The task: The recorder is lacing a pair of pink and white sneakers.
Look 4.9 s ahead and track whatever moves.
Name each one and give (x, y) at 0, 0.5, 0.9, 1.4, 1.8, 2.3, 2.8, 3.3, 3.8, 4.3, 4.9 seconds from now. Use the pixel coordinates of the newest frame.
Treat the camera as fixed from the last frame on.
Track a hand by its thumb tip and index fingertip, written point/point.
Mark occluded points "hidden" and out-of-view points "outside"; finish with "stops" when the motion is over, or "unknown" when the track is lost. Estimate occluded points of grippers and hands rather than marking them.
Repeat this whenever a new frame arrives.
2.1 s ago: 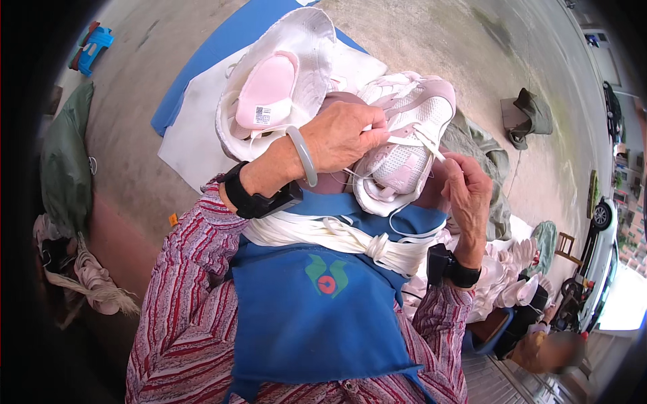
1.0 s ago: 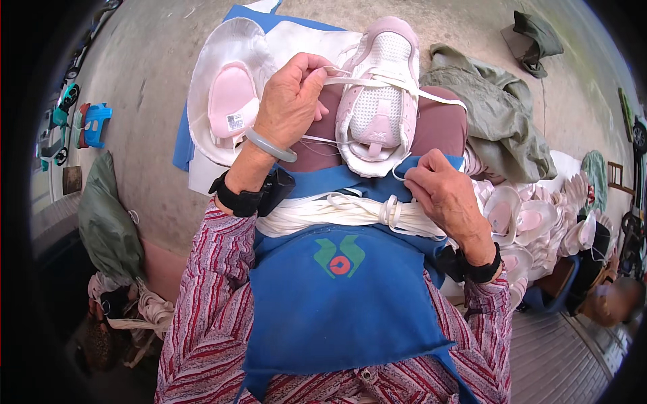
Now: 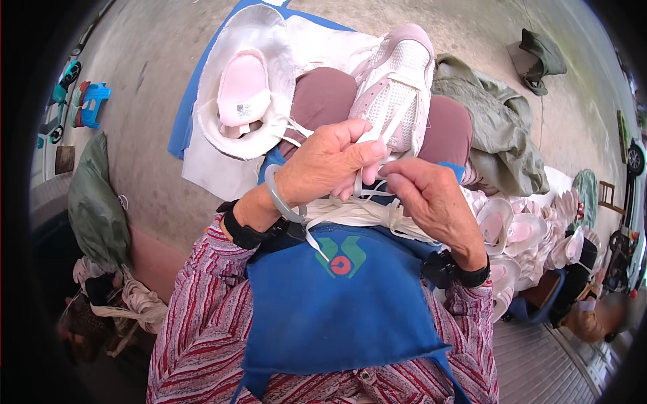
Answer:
white shoelace: (394, 113) (408, 124) (413, 86) (407, 89) (403, 91) (401, 92) (409, 96) (403, 92) stops
left hand: (380, 139)/(382, 155) (378, 157)/(384, 177) (113, 82)/(131, 72) (246, 59)/(268, 50) (364, 71)/(351, 77) (324, 98)/(316, 93) (388, 100)/(377, 87) (359, 93)/(364, 85) (357, 97)/(361, 91) (364, 87)/(361, 85) (369, 83)/(365, 80)
right hand: (395, 182)/(389, 174) (393, 145)/(394, 121) (579, 191)/(571, 194) (504, 137)/(492, 124) (447, 130)/(444, 118) (476, 137)/(470, 125) (434, 119)/(432, 102) (462, 138)/(457, 126) (439, 148)/(442, 127) (442, 148)/(444, 142) (440, 131)/(441, 125)

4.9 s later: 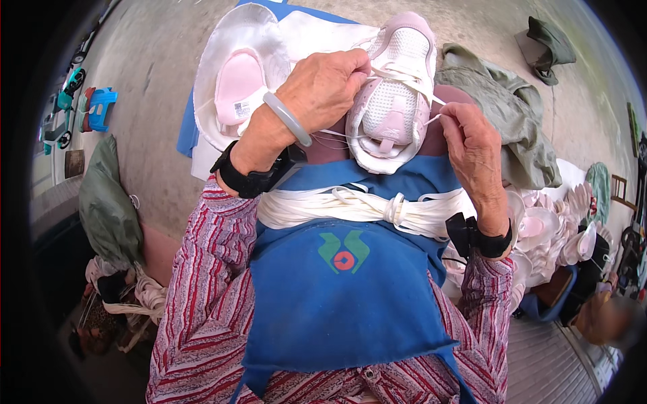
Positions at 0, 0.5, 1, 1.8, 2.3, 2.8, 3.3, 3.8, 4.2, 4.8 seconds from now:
pink and white sneaker: (393, 93) (393, 93) (393, 93) (399, 93) (405, 89) (401, 92) (403, 89) (404, 87) (394, 81) (400, 64)
white shoelace: (399, 77) (402, 78) (404, 78) (403, 74) (411, 68) (404, 66) (403, 74) (410, 73) (398, 69) (398, 63)
left hand: (364, 74)/(361, 71) (368, 66)/(363, 68) (375, 69)/(369, 72) (381, 96)/(378, 61) (387, 83)/(387, 51) (385, 85)/(382, 59) (385, 98)/(382, 66) (383, 96)/(380, 61) (379, 87)/(381, 61) (382, 86)/(378, 67)
right hand: (443, 120)/(444, 114) (437, 113)/(438, 110) (440, 95)/(442, 94) (425, 96)/(433, 94) (428, 104)/(434, 91) (427, 101)/(429, 93) (424, 104)/(427, 94) (432, 99)/(432, 92) (402, 93)/(406, 86) (393, 89)/(400, 88)

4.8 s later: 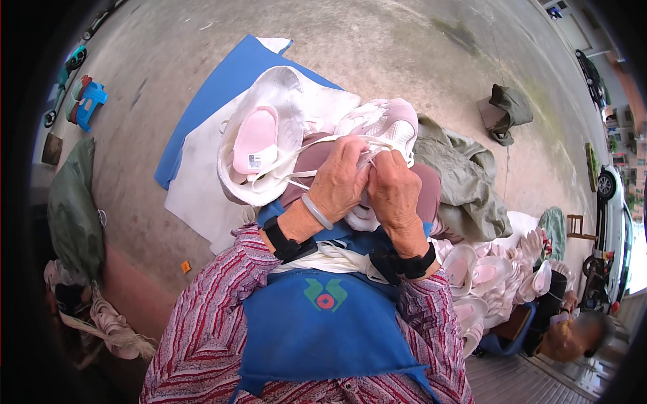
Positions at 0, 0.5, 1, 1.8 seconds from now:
pink and white sneaker: (384, 146) (384, 164) (384, 164) (388, 169)
white shoelace: (380, 143) (388, 203) (391, 208) (385, 178)
left hand: (367, 162)/(366, 147) (392, 169)/(400, 197) (413, 315)/(408, 310) (372, 160)/(370, 150)
right hand: (372, 163)/(378, 163) (416, 363)/(408, 355) (412, 218)/(393, 227) (366, 247)/(356, 252)

